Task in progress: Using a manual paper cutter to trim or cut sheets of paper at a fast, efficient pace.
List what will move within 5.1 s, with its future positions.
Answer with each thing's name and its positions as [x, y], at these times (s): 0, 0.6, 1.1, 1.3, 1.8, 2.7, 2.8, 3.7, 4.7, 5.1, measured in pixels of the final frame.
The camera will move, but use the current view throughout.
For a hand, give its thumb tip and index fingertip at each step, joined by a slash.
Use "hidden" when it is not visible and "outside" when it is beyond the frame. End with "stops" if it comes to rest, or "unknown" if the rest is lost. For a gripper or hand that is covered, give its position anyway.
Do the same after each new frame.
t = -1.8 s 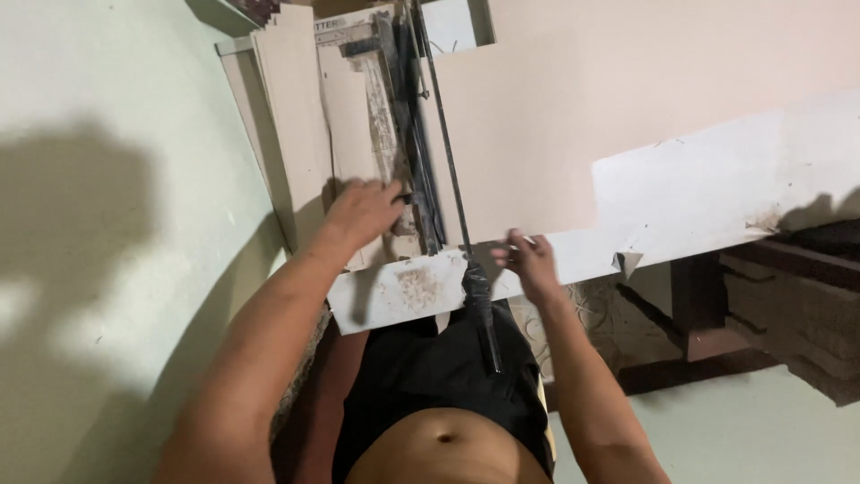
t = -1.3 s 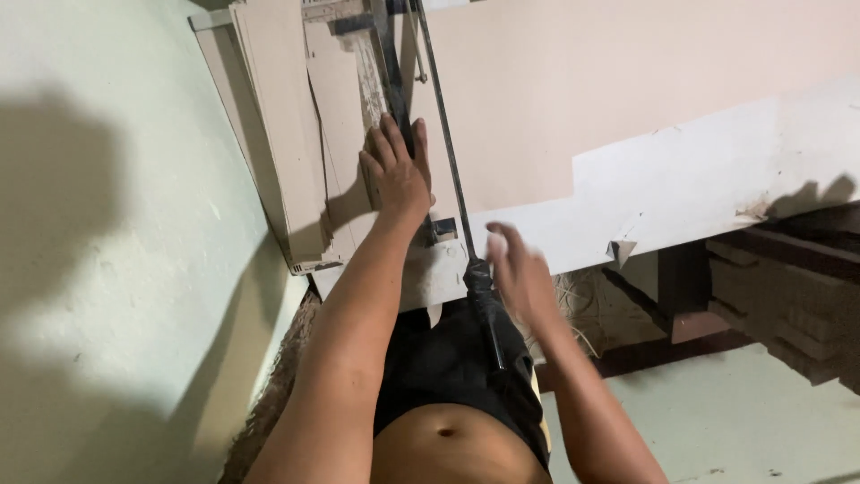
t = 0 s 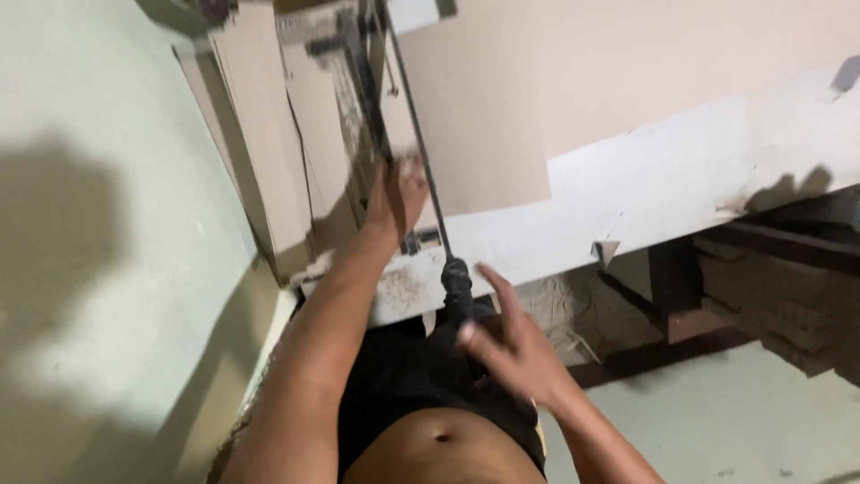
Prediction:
beige cardboard sheet: [477, 116] [463, 135] [454, 119] [454, 119] [468, 122] [443, 127] [443, 127] [462, 129] [445, 132] [445, 132]
beige cardboard strip: [400, 129] [330, 142] [324, 145] [324, 145] hidden hidden hidden hidden hidden hidden
beige cardboard strip: hidden hidden hidden [408, 133] [371, 138] [323, 146] [323, 146] hidden hidden hidden
beige cardboard strip: hidden hidden hidden hidden hidden hidden [407, 140] [352, 158] [327, 145] [327, 145]
left hand: [363, 167]/[391, 144] [399, 202]/[393, 175] [412, 207]/[399, 134] [413, 207]/[398, 133] [382, 203]/[385, 203] [408, 203]/[395, 133] [410, 202]/[397, 133] [389, 228]/[389, 239] [414, 213]/[401, 139] [421, 203]/[411, 145]
right hand: [468, 326]/[487, 266] [491, 216]/[490, 228] [431, 315]/[471, 254] [444, 287]/[462, 259] [498, 210]/[515, 214] [429, 317]/[465, 261] [443, 293]/[461, 253] [492, 209]/[520, 184] [429, 325]/[472, 258] [444, 320]/[475, 263]

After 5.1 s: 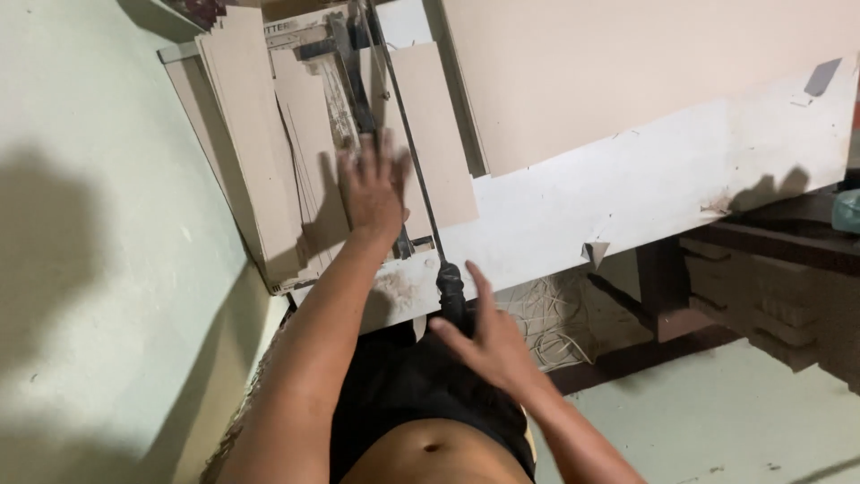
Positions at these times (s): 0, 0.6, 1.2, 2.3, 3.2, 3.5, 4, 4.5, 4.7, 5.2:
beige cardboard sheet: [433, 134] [435, 144] [407, 134] [425, 127] [426, 137] [399, 145] stops
beige cardboard strip: [396, 137] [319, 155] [316, 151] [316, 151] hidden hidden hidden hidden hidden hidden
beige cardboard strip: hidden hidden hidden [380, 165] [308, 158] [316, 160] stops
left hand: [410, 206]/[397, 149] [347, 239]/[370, 222] [412, 210]/[387, 149] [399, 252]/[393, 255] [367, 219]/[350, 183] [372, 217]/[363, 189] [382, 211]/[378, 182] [388, 206]/[386, 177] [383, 201]/[379, 167] [403, 216]/[386, 156]
right hand: [437, 322]/[466, 265] [469, 211]/[480, 199] [443, 216]/[447, 182] [444, 215]/[460, 205] [443, 215]/[446, 210] [425, 222]/[426, 215] [434, 229]/[437, 209] [422, 223]/[430, 203] [421, 197]/[425, 167] [444, 221]/[452, 189]

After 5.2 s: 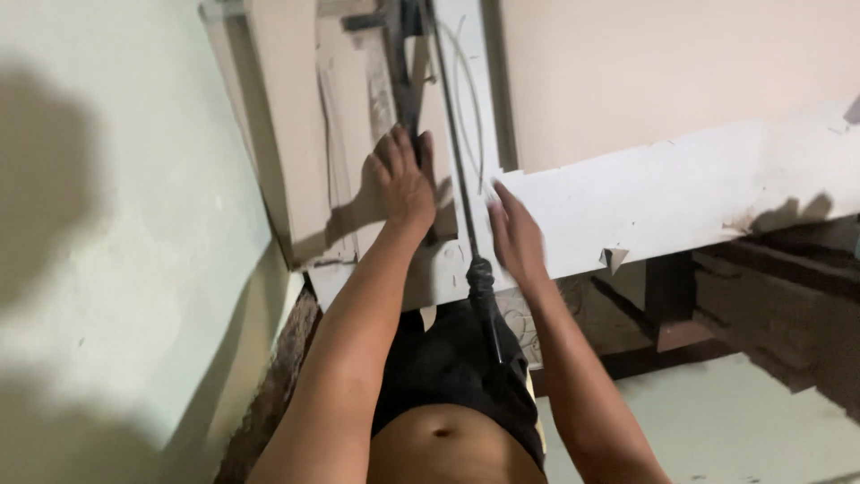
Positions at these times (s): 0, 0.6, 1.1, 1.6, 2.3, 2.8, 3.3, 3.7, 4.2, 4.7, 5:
beige cardboard sheet: [438, 132] [442, 147] [369, 161] [354, 122] [360, 143] stops
large beige cardboard sheet: [672, 70] [672, 70] [672, 70] [672, 70] [672, 70] [829, 20] outside outside outside outside outside
left hand: [433, 203]/[423, 140] [438, 207]/[432, 141] [396, 237]/[398, 232] [390, 204]/[393, 162] [599, 108]/[600, 65] [578, 149]/[530, 121] [582, 135]/[535, 125] [589, 114]/[580, 130] [598, 106]/[580, 128] [666, 101]/[644, 124] [655, 98]/[629, 124]
right hand: [481, 213]/[490, 181] [472, 326]/[511, 257] [566, 358]/[580, 314] [578, 432]/[581, 427] [657, 124]/[637, 149] [681, 116]/[661, 140] [636, 138]/[628, 123] [682, 118]/[670, 114] [688, 130]/[691, 143] [686, 125]/[676, 140] [673, 129]/[665, 144]

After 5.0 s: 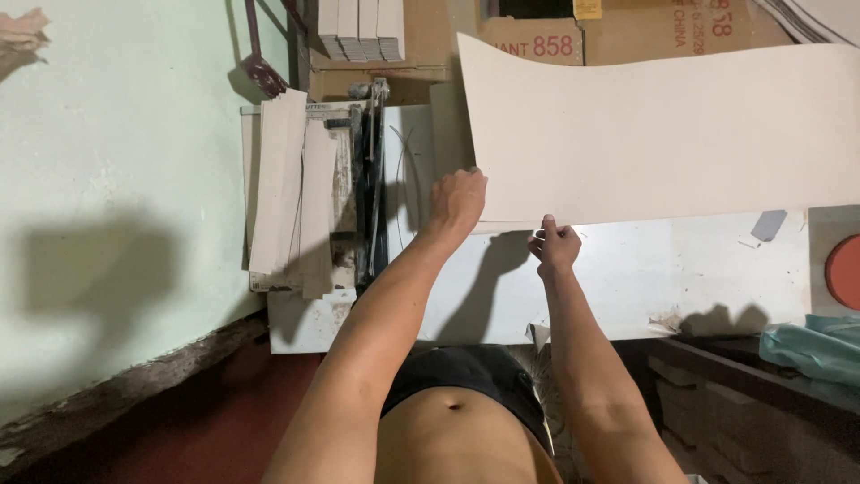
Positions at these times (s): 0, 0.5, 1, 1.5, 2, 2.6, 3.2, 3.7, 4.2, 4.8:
large beige cardboard sheet: [665, 138] [669, 133] [627, 157] [581, 223] [555, 208] [526, 183] [473, 164] [473, 164] [516, 181] [503, 176]
left hand: [481, 174]/[475, 193] [486, 166]/[479, 191] [307, 288]/[315, 287] [296, 326]/[301, 321] [331, 260]/[337, 255] [354, 221]/[355, 187] [363, 230]/[366, 172] [355, 220]/[374, 181] [323, 241]/[331, 235] [366, 235]/[362, 183]
right hand: [548, 215]/[547, 228] [620, 218]/[572, 215] [526, 257]/[538, 259] [470, 292]/[478, 300] [463, 278]/[469, 288] [442, 253]/[443, 257] [373, 277]/[394, 246] [350, 292]/[387, 272] [462, 263]/[470, 274] [412, 254]/[417, 266]

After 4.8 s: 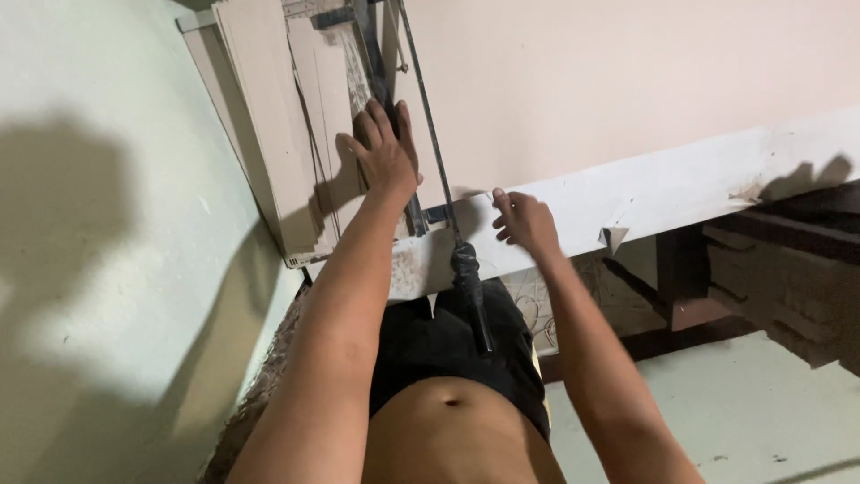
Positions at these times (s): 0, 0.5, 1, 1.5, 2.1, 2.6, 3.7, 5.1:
paper cutter blade arm with black handle: [445, 186] [438, 169] [444, 174] [444, 174] [436, 162] [448, 174] stops
large beige cardboard sheet: [638, 81] [638, 81] [649, 53] [637, 61] [639, 56] [639, 56] [639, 56] [653, 77]
beige cardboard strip: hidden [414, 108] [342, 143] [336, 129] [336, 129] [336, 129] hidden hidden
beige cardboard strip: hidden hidden hidden hidden [411, 105] [412, 133] [344, 125] hidden
left hand: [419, 179]/[399, 109] [408, 172]/[406, 111] [387, 220]/[390, 223] [427, 185]/[411, 115] [409, 164]/[406, 118] [432, 215]/[429, 216] [423, 183]/[403, 114] [384, 198]/[395, 185]
right hand: [493, 197]/[493, 207] [447, 288]/[469, 235] [552, 166]/[544, 181] [510, 184]/[509, 194] [450, 276]/[465, 236] [522, 204]/[523, 207] [466, 245]/[483, 211] [521, 200]/[522, 203]

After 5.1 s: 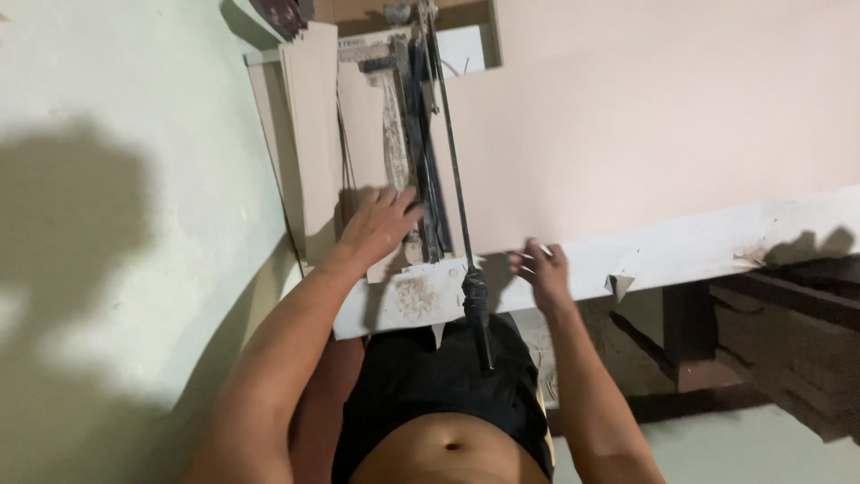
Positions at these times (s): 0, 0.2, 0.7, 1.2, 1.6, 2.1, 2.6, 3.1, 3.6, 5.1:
large beige cardboard sheet: [652, 137] [644, 123] [642, 124] [642, 124] [650, 135] [630, 121] stops
beige cardboard strip: hidden hidden hidden [439, 154] [362, 157] [366, 156] [366, 156] [366, 156] hidden hidden
beige cardboard strip: hidden hidden hidden hidden hidden hidden [439, 133] [438, 140] [370, 167] [366, 155]
left hand: [402, 223]/[413, 212] [441, 214]/[436, 164] [435, 216]/[430, 152] [430, 191]/[442, 185] [393, 236]/[406, 226] [438, 214]/[425, 154] [437, 212]/[431, 148] [456, 203]/[449, 183] [395, 248]/[396, 249] [435, 213]/[430, 147]
right hand: [528, 238]/[529, 241] [512, 224]/[511, 229] [454, 312]/[478, 263] [497, 284]/[497, 267] [551, 233]/[557, 245] [514, 217]/[506, 238] [467, 306]/[480, 261] [467, 321]/[496, 272] [456, 266]/[460, 246] [461, 296]/[474, 261]

